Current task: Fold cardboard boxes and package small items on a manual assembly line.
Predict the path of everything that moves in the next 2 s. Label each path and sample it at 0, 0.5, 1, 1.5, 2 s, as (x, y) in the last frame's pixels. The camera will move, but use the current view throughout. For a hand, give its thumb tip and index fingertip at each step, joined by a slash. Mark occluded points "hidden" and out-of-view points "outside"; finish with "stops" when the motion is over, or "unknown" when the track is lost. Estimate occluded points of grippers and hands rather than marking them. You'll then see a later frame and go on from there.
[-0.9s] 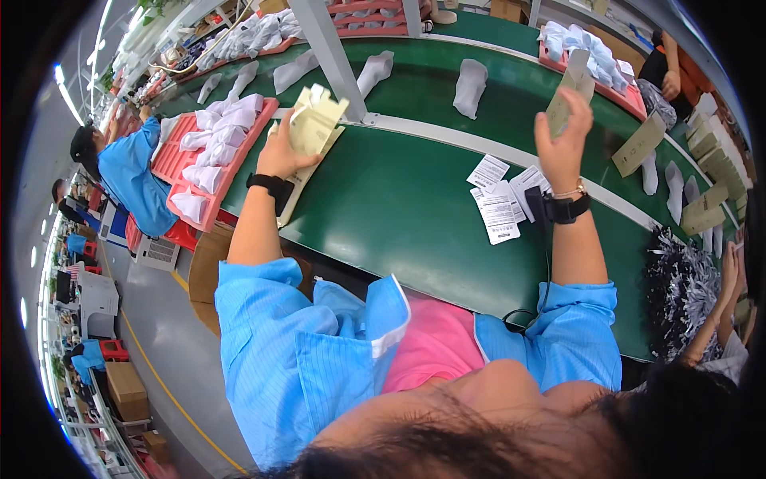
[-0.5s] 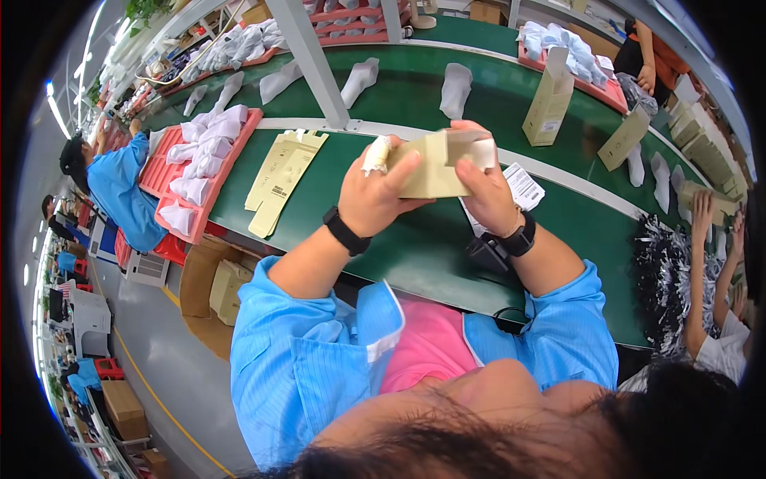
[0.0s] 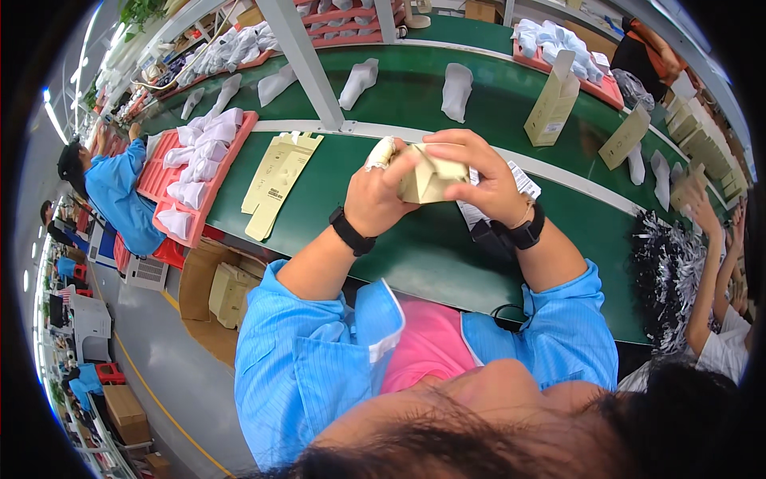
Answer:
beige cardboard box: (431, 175) (429, 166) (365, 138) (399, 148) (452, 122)
white printed leaflet: hidden hidden (462, 179) (476, 121) hidden
left hand: (423, 200)/(426, 159) (421, 188)/(398, 134) (375, 156)/(334, 127) (393, 185)/(358, 133) (391, 184)/(364, 122)
right hand: (449, 179)/(433, 137) (444, 186)/(433, 131) (455, 184)/(452, 164) (494, 125)/(488, 118) (481, 133)/(488, 126)

